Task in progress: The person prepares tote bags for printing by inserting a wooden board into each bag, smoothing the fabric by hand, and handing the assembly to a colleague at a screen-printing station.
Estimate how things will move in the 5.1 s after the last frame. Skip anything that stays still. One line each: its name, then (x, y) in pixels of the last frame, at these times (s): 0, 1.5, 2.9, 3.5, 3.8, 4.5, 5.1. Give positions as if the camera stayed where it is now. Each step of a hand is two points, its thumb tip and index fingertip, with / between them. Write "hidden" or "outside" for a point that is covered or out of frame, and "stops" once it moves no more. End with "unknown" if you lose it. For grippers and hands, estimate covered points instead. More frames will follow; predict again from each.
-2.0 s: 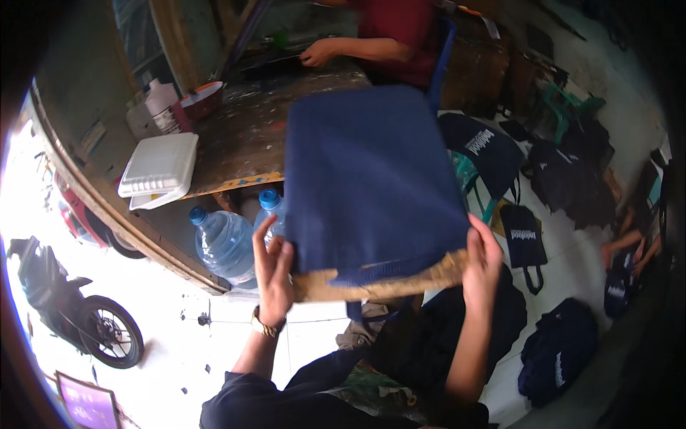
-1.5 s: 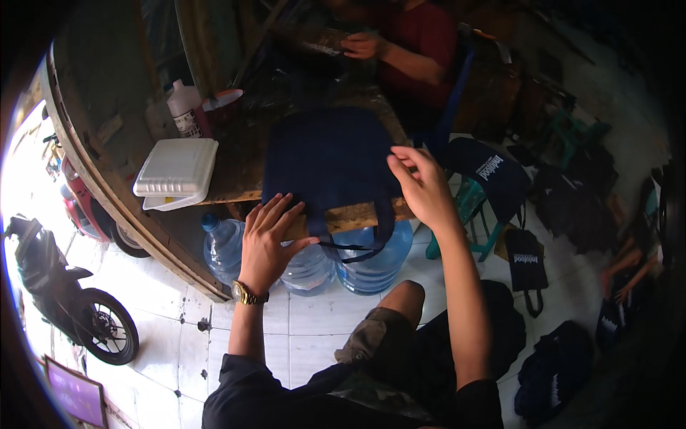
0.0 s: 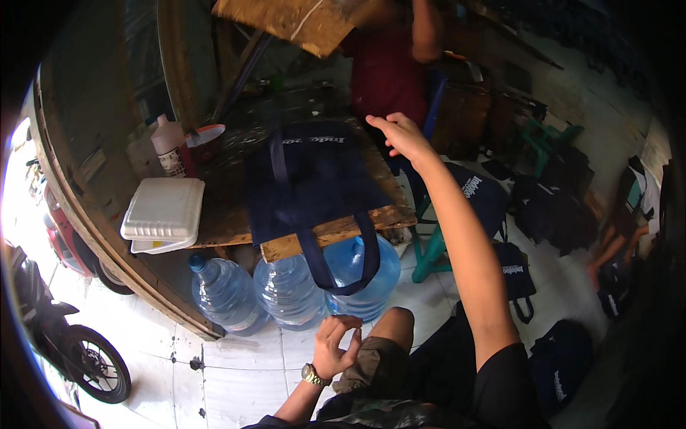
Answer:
yellow wooden board: (289, 21) (289, 21) (475, 268) (503, 292) (540, 407) outside (502, 409)
navy tote bag with white logo: (311, 156) (311, 156) (311, 156) (311, 156) (311, 156) (311, 156) (352, 220)
left hand: (356, 332)/(358, 326) (374, 330)/(376, 326) (397, 365)/(385, 334) (406, 322)/(428, 327) (455, 379)/(461, 367) (452, 409)/(463, 403) (343, 290)/(346, 276)
right hand: (368, 117)/(386, 123) (477, 112)/(443, 128) (499, 343)/(506, 312) (513, 370)/(523, 341) outside unknown

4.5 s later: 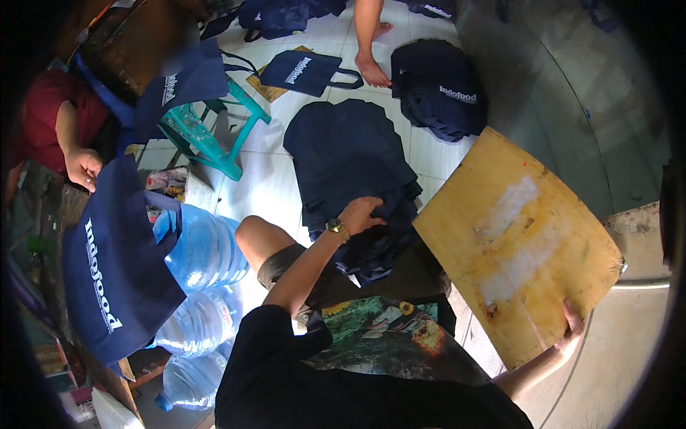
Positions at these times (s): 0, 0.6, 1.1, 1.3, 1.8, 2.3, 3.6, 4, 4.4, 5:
yellow wooden board: (517, 247) (413, 201) (420, 198) (427, 197) (447, 197) (449, 190) (488, 192) (454, 242) (407, 241) (415, 235)
navy tote bag with white logo: (118, 268) (116, 274) (112, 273) (149, 242) (284, 126) (391, 37) (363, 79) stops
navy tote bag: (348, 156) (348, 156) (348, 156) (348, 156) (348, 156) (348, 156) (348, 156) (334, 141) (335, 145) (339, 153)
left hand: (382, 223)/(383, 208) (165, 324)/(160, 306) (171, 296)/(161, 292) (225, 259)/(206, 250) (314, 96)/(311, 101) (363, 45)/(362, 46) (348, 188)/(353, 197) (324, 165)/(324, 162) (337, 165)/(345, 180) (325, 200)/(318, 203)
right hand: (567, 303)/(568, 283) (478, 202)/(466, 189) (469, 204)/(463, 191) (475, 204)/(469, 192) (486, 211)/(488, 198) (493, 210)/(492, 203) (527, 227)/(526, 220) (554, 256)/(539, 237) (469, 245)/(461, 235) (471, 245)/(463, 236)

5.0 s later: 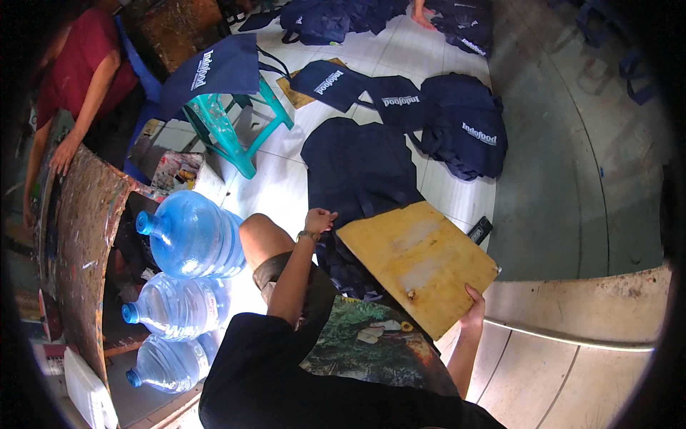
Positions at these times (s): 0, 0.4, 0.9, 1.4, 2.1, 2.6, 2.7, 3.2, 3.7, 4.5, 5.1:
yellow wooden board: (418, 266) (411, 249) (373, 256) (373, 256) (375, 320) (340, 292) (301, 287) (138, 352) (101, 332) (84, 366) (84, 366)
navy tote bag: (361, 172) (363, 170) (362, 168) (359, 167) (367, 239) (247, 180) (184, 194) (82, 319) (64, 309) (53, 316) (53, 316)
left hand: (338, 214)/(331, 215) (342, 206)/(338, 207) (329, 204)/(318, 202) (324, 204)/(317, 202) (327, 300)/(320, 289) (272, 320)/(248, 302) (224, 330)/(191, 311) (158, 375)/(124, 370) (141, 340)/(113, 342) (289, 283)/(255, 273) (303, 271)/(263, 262)
right hand: (469, 285)/(464, 275) (436, 276)/(434, 266) (440, 211)/(436, 211) (405, 188)/(405, 194) (439, 287)/(432, 293) (397, 222)/(396, 225) (353, 195)/(352, 197) (177, 243)/(142, 223) (138, 255)/(120, 226) (128, 264)/(120, 232) (79, 169)/(98, 211)

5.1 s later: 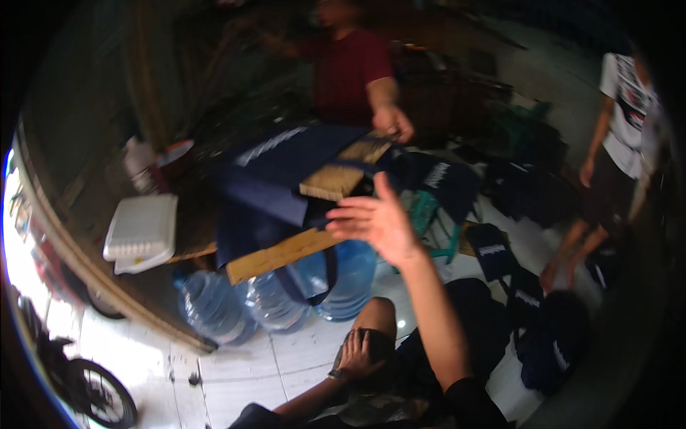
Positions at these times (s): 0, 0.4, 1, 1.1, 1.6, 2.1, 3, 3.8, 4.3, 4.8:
worn brown wooden board: (338, 177) (390, 231) (641, 189) (649, 189) (543, 350) (561, 354) (468, 414) (485, 411) (535, 400) (481, 418)
navy tote bag: (284, 161) (305, 191) (635, 102) (644, 104) (574, 236) (590, 224) (481, 352) (563, 332) stops
left hand: (384, 362)/(364, 332) (387, 361)/(372, 333) (402, 371)/(403, 344) (404, 372)/(406, 346) (408, 370)/(410, 345) (449, 348)/(447, 330) (447, 305)/(453, 310) (528, 313)/(520, 307) (440, 388)/(446, 379) (493, 315)/(486, 320)
right hand: (387, 177)/(342, 199) (380, 259)/(360, 253) (627, 189)/(619, 170) (631, 189)/(624, 171) (504, 350)/(512, 332) (520, 347)/(525, 333) outside/(439, 428) outside outside outside

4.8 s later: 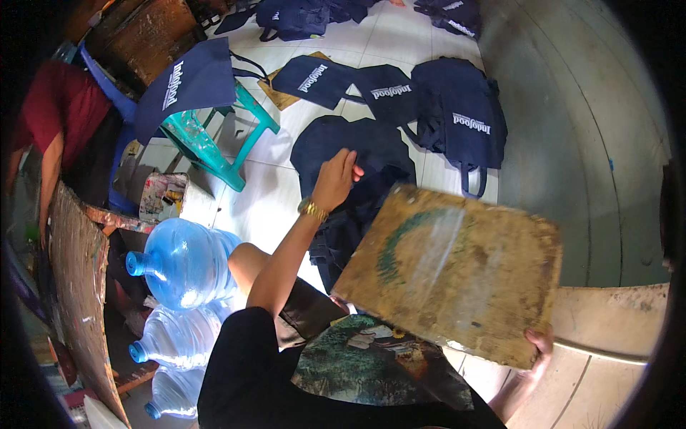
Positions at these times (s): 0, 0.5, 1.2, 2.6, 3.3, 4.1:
worn brown wooden board: (450, 273) (406, 243) (396, 219) (378, 331) (139, 357) (116, 384)
navy tote bag: (354, 161) (344, 156) (339, 150) (352, 232) (89, 327) (58, 241)
left hand: (357, 158)/(356, 168) (325, 184)/(314, 188) (317, 182)/(322, 185) (309, 323)/(307, 314) (133, 412)/(121, 401) (307, 302)/(265, 302)
right hand: (530, 334)/(532, 312) (452, 286)/(450, 273) (418, 265)/(416, 257) (430, 293)/(432, 286) (121, 249)/(120, 233) (89, 346)/(78, 319)

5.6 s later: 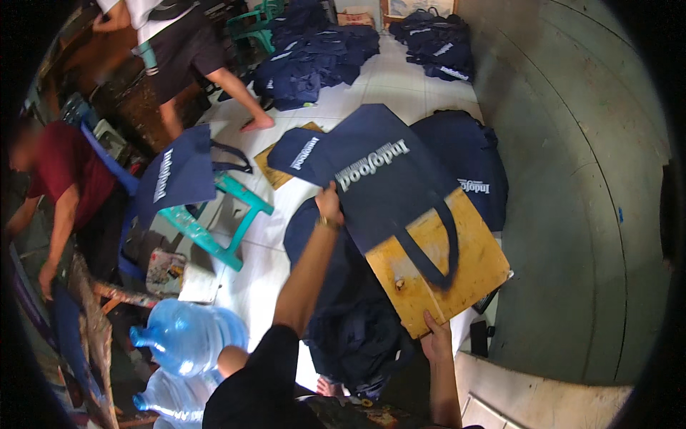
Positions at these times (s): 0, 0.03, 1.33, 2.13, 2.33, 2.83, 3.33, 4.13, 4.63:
yellow wooden board: (434, 261) (438, 253) (492, 329) (429, 366) (378, 379) (390, 341) (404, 328) (344, 351) (360, 409)
navy tote bag: (381, 177) (382, 169) (350, 184) stops
navy tote bag: (338, 263) (338, 263) (338, 263) (324, 258) (317, 263) (344, 252) (338, 246) (327, 251) (325, 315)
left hand: (332, 182)/(331, 183) (336, 172)/(333, 175) (327, 331)/(294, 310) (301, 287)/(296, 283) (340, 281)/(333, 275) (312, 283)/(299, 278) (310, 293)/(309, 294) (279, 305)/(278, 309) (284, 418)/(279, 416)
right hand: (427, 316)/(429, 300) (431, 315)/(435, 299) outside/(519, 407) outside/(500, 404) (464, 415)/(461, 395) (420, 382)/(423, 366) (419, 374)/(423, 360) (383, 266)/(385, 274) (412, 393)/(404, 377)

